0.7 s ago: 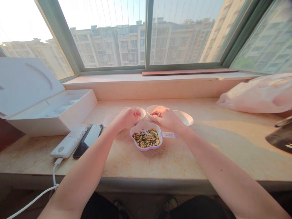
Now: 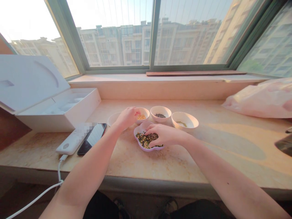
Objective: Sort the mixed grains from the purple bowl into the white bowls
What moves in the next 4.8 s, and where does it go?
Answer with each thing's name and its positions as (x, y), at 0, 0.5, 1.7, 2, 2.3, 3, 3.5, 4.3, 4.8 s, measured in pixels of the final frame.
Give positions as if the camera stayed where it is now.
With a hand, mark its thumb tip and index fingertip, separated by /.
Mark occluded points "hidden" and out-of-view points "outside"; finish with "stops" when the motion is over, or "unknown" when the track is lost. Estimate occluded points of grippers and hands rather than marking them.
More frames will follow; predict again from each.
mixed grains and beans: (147, 140) (146, 142) hidden hidden (152, 140) (154, 142) (153, 143) (147, 141) (146, 140)
right hand: (150, 146)/(146, 141) (149, 138)/(144, 142) (178, 115)/(174, 116) (182, 122)/(178, 121) (185, 124)/(179, 123) (184, 127)/(180, 126) (178, 118)/(178, 119) (151, 141)/(146, 141) (147, 145)/(147, 142)

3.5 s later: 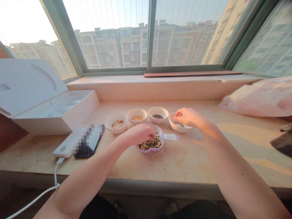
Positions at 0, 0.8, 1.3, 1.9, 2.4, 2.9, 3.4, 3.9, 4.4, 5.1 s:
mixed grains and beans: (151, 144) (144, 142) (144, 141) (144, 143) (145, 143) stops
left hand: (152, 137)/(152, 142) (134, 115)/(134, 121) (137, 118)/(135, 122) (137, 117)/(136, 122) (138, 117)/(136, 122) (140, 117)/(143, 121) (151, 121)/(149, 125) (136, 116)/(140, 116) (134, 117)/(136, 121) (135, 116)/(137, 118)
right hand: (175, 119)/(176, 120) (149, 142)/(144, 142) (145, 146)/(145, 143) (149, 141)/(147, 144) (149, 138)/(144, 140) (152, 126)/(147, 124) (148, 122)/(147, 121) (148, 136)/(146, 137) (148, 139)/(144, 139) (147, 133)/(144, 135)

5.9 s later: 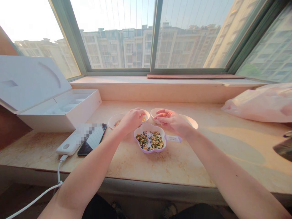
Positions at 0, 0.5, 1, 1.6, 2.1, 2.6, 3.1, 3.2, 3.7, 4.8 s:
left hand: (142, 116)/(146, 118) (145, 139)/(151, 139) (146, 137)/(151, 141) (148, 132)/(156, 135) (148, 115)/(148, 109) (144, 112)/(144, 106) (153, 121)/(153, 114) (153, 123)/(154, 115) (152, 126)/(155, 125) (153, 139)/(154, 142)
right hand: (157, 118)/(156, 115) (179, 124)/(176, 124) (179, 124)/(179, 125) (177, 120)/(177, 122) (169, 116)/(170, 119) (166, 115)/(167, 119) (151, 122)/(150, 121) (150, 123)/(149, 123) (164, 114)/(164, 118) unknown

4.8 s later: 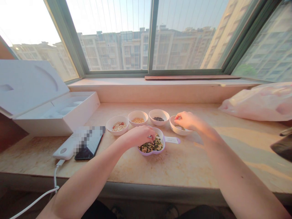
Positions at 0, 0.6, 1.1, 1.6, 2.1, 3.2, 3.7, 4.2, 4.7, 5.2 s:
mixed grains and beans: (151, 145) (149, 143) (149, 143) (145, 142) (144, 144) (148, 144) (151, 144) (151, 146) (150, 145) (148, 143)
left hand: (151, 140)/(152, 144) (152, 116)/(151, 124) (154, 119)/(153, 127) (137, 117)/(139, 120) (138, 118)/(139, 123) (145, 121)/(148, 125) (154, 146)/(156, 140) (153, 142)/(153, 146) (153, 136)/(154, 140) (156, 122)/(151, 125)

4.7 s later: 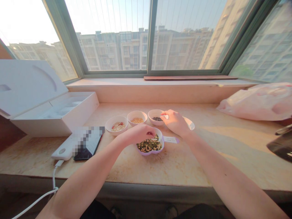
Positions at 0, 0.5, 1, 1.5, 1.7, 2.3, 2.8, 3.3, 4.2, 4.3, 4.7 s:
mixed grains and beans: (149, 145) (147, 143) (147, 143) (144, 143) (143, 143) (145, 145) (147, 145) (147, 144) (144, 143) stops
left hand: (152, 136)/(153, 140) (155, 122)/(150, 125) (146, 113)/(143, 118) (136, 117)/(138, 120) (138, 118)/(139, 122) (140, 120)/(142, 124) (141, 119)/(143, 123) (154, 124)/(154, 124) (137, 119)/(143, 118) (137, 119)/(143, 118) (140, 119)/(144, 121)
right hand: (162, 117)/(161, 117) (162, 116)/(160, 117) (157, 118)/(155, 119) (143, 147)/(139, 141) (142, 152)/(139, 143) (144, 143)/(142, 146) (145, 137)/(142, 141) (149, 126)/(151, 128) (144, 150)/(140, 141) (144, 152)/(142, 143) (146, 145)/(144, 148)

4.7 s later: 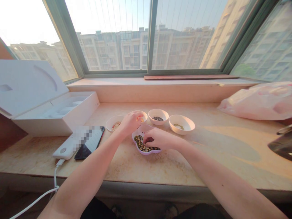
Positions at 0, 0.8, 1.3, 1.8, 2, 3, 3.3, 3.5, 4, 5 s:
mixed grains and beans: (145, 144) (147, 144) (148, 143) (151, 144) (151, 145) (148, 143) (148, 143) (148, 143) (148, 143) (151, 144)
left hand: (140, 119)/(145, 121) (141, 119)/(146, 119) (145, 121)/(150, 124) (154, 144)/(152, 143) (155, 146)/(151, 146) (152, 131)/(152, 134) (148, 120)/(149, 122) (149, 119)/(149, 121) (150, 120)/(152, 122) (152, 146)/(155, 144)
right hand: (147, 145)/(144, 148) (149, 136)/(143, 140) (151, 123)/(149, 125) (164, 117)/(158, 115) (166, 117)/(159, 115) (163, 118)/(159, 117) (162, 119)/(157, 118) (157, 118)/(153, 119) (148, 120)/(147, 125) (177, 123)/(177, 125)

